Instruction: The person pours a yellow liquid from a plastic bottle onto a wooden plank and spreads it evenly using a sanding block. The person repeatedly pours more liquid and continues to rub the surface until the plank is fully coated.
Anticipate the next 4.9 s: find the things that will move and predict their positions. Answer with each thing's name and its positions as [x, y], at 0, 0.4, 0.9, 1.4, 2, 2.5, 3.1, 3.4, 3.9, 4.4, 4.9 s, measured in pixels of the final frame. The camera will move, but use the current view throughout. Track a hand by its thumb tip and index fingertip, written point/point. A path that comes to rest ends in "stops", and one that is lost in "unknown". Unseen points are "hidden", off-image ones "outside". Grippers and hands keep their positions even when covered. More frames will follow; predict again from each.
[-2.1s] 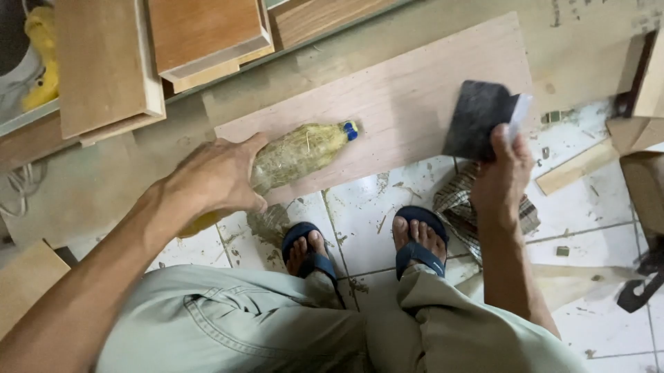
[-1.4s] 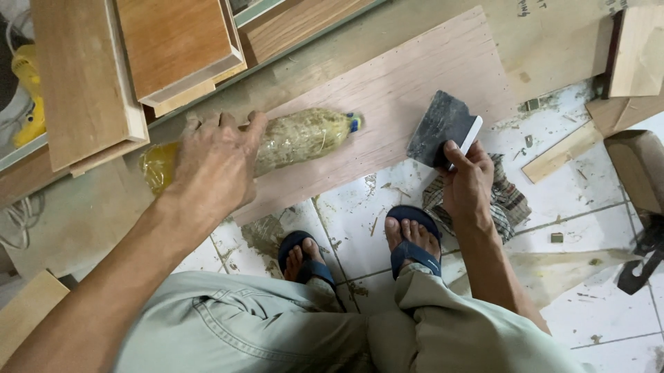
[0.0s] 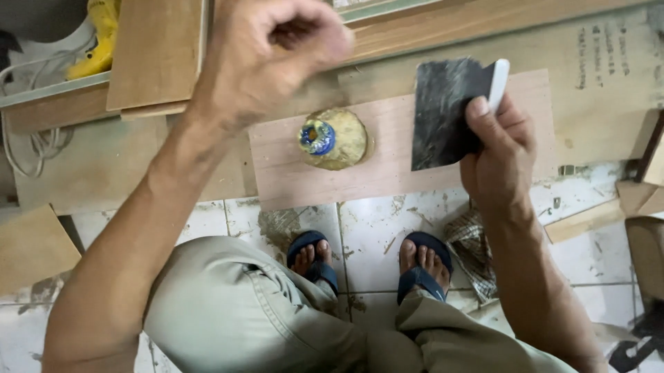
plastic bottle of yellow glue with blue cap: [336, 139] [336, 139] [336, 139] [415, 105] [388, 133] [406, 136] [415, 125] [412, 125] [382, 122] [377, 123] [362, 133]
dark metal scraper: [454, 112] [441, 118] [493, 144] [486, 176] [490, 190] [492, 190] [524, 191] [528, 189] [520, 188] [503, 181] [501, 178]
left hand: [353, 43]/[344, 43] [388, 82]/[372, 99] [303, 204]/[330, 130] [373, 178]/[375, 127] [309, 159]/[309, 127] [322, 138]/[330, 110] [341, 111]/[329, 101] [341, 114]/[335, 98] [320, 123]/[320, 98] [318, 145]/[316, 113] [312, 159]/[306, 124]
right hand: [472, 105]/[459, 98] [464, 115]/[453, 117] [507, 148]/[499, 131] [488, 199]/[488, 215] [505, 204]/[502, 193] [501, 202]/[506, 192] [526, 205]/[522, 213] [524, 205]/[519, 221] [527, 195]/[517, 203] [516, 183]/[506, 189] [512, 175]/[502, 181]

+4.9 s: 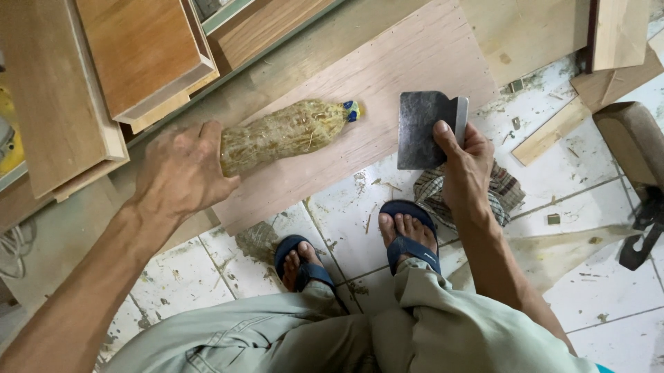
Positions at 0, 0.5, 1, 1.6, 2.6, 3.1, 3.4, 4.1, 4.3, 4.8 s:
plastic bottle of yellow glue with blue cap: [252, 145] [265, 163] [262, 169] [91, 210] [77, 229] stops
dark metal scraper: [431, 130] [396, 141] [388, 143] [434, 110] [369, 137] [454, 38] [394, 84] [429, 47] [428, 22] [441, 13]
left hand: [231, 183]/[212, 149] [252, 197]/[234, 160] [257, 207]/[241, 167] [201, 220]/[157, 199] [160, 224]/[148, 235] [209, 188]/[193, 188] [205, 171]/[189, 169] [196, 163]/[183, 163] [212, 161]/[186, 165] [217, 162]/[188, 165]
right hand: [439, 123]/[434, 132] [402, 127]/[406, 139] [393, 132]/[393, 137] [437, 119]/[448, 123] [386, 157]/[364, 139] [466, 62]/[463, 52] [399, 98]/[404, 93] [442, 41]/[420, 43] [452, 28]/[432, 10] [457, 30]/[432, 10]

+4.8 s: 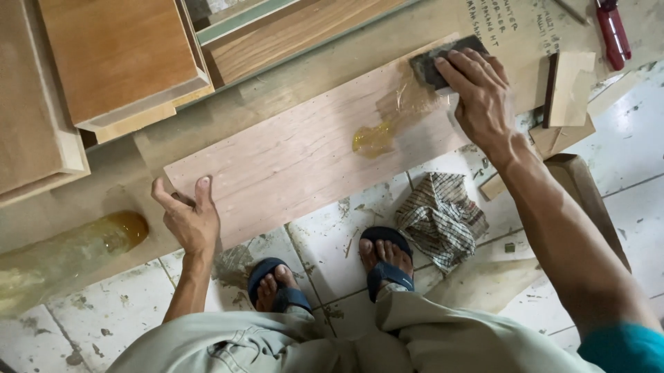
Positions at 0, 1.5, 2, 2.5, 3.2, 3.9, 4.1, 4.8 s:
dark metal scraper: [446, 62] [442, 66] [452, 50] [462, 52] [429, 67] [488, 123] [443, 77] [428, 63]
left hand: [202, 179]/[166, 180] [197, 179]/[164, 181] [195, 178]/[164, 181] [196, 179]/[165, 181] [191, 179]/[163, 182] [186, 189]/[167, 191] stops
right hand: [457, 79]/[440, 59] [469, 69]/[450, 54] [469, 52]/[449, 42] [479, 61]/[460, 43] [461, 62]/[430, 57] [508, 129]/[480, 128] [470, 78]/[449, 67] [458, 55]/[441, 55]

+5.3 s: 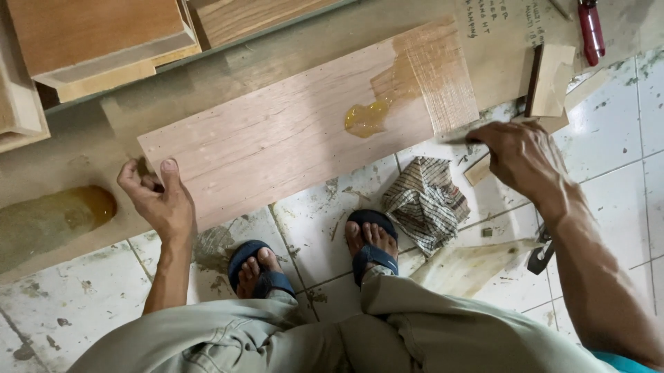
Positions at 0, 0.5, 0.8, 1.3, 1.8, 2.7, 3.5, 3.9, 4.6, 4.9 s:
dark metal scraper: [467, 137] [453, 103] [474, 85] [418, 139] [408, 27] [422, 57] [463, 26] [407, 54] [378, 59] [336, 64]
pale plywood plank: [313, 123] [342, 115] [348, 114] [354, 110] stops
left hand: [166, 161]/[142, 163] [199, 156]/[176, 158] [197, 159]/[185, 158] [200, 157]/[188, 157] [151, 167]/[132, 159] [170, 153]/[147, 138] [209, 184]/[170, 143] [217, 183]/[172, 141] [218, 174]/[174, 135] [217, 175]/[177, 137]
right hand: [499, 137]/[460, 133] [470, 128]/[453, 105] [487, 105]/[481, 91] [428, 146]/[427, 137] [406, 24]/[394, 39] [432, 56]/[429, 61] [474, 29]/[465, 45] [389, 53]/[393, 69] [374, 65]/[376, 75] [333, 61]/[330, 72]

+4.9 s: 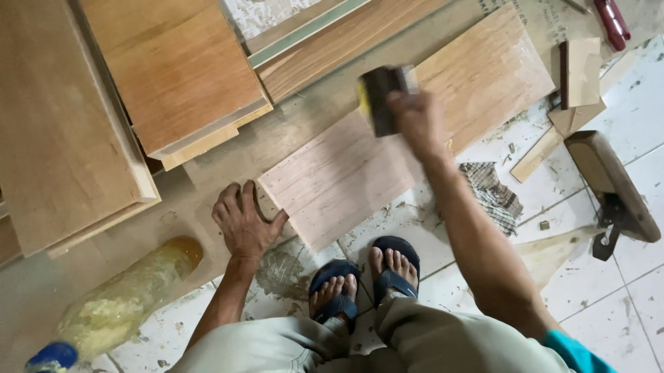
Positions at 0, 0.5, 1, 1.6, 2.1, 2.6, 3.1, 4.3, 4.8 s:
dark metal scraper: [387, 98] [432, 80] [401, 102] [393, 121] [438, 76] [328, 153] [285, 168] [297, 194] [301, 168]
left hand: [286, 211]/[251, 182] [287, 208]/[251, 183] [288, 210]/[250, 182] [289, 210]/[249, 183] [287, 212]/[248, 185] [289, 213]/[249, 185] [289, 211]/[247, 187] [285, 214]/[237, 193] [285, 213]/[236, 191]
right hand: [385, 97]/[380, 105] [443, 87]/[416, 78] [405, 100]/[412, 113] [390, 129]/[397, 146] [449, 80]/[444, 69] [336, 164]/[329, 154] [298, 184]/[278, 168] [315, 197]/[307, 186] [295, 181]/[291, 174]

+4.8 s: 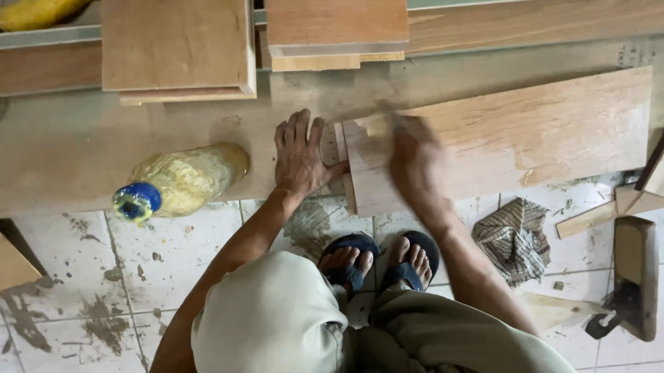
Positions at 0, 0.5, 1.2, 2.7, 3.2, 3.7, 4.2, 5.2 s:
dark metal scraper: [397, 126] [336, 142] [358, 132] [382, 217] [373, 129] [374, 117] [369, 210] [443, 99]
left hand: [353, 164]/[319, 121] [349, 162]/[319, 122] [334, 160]/[312, 115] [350, 157]/[311, 116] [353, 159]/[312, 114] [352, 159]/[312, 114] [350, 154]/[309, 108] [345, 144]/[310, 114]
right hand: [388, 137]/[382, 129] [346, 158]/[336, 145] [361, 145]/[345, 129] [389, 230]/[370, 220] [380, 146]/[364, 128] [393, 132]/[376, 111] [391, 206]/[358, 206] [461, 104]/[439, 106]

